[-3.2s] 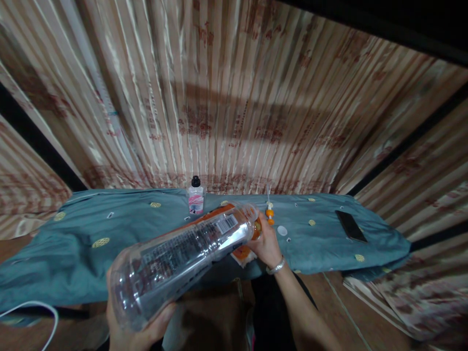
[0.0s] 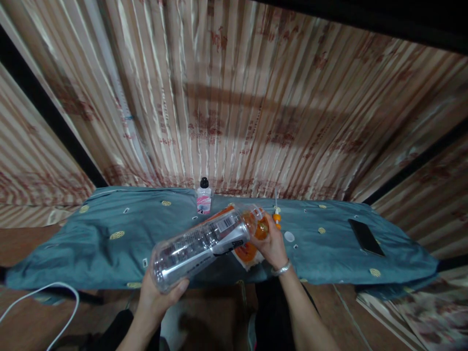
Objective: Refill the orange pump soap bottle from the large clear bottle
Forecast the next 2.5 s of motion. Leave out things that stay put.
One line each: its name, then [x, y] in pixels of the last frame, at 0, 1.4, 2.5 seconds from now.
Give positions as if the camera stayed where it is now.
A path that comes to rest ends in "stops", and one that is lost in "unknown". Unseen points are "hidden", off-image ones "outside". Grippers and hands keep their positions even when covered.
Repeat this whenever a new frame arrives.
large clear plastic bottle: hidden [216, 242] [195, 219]

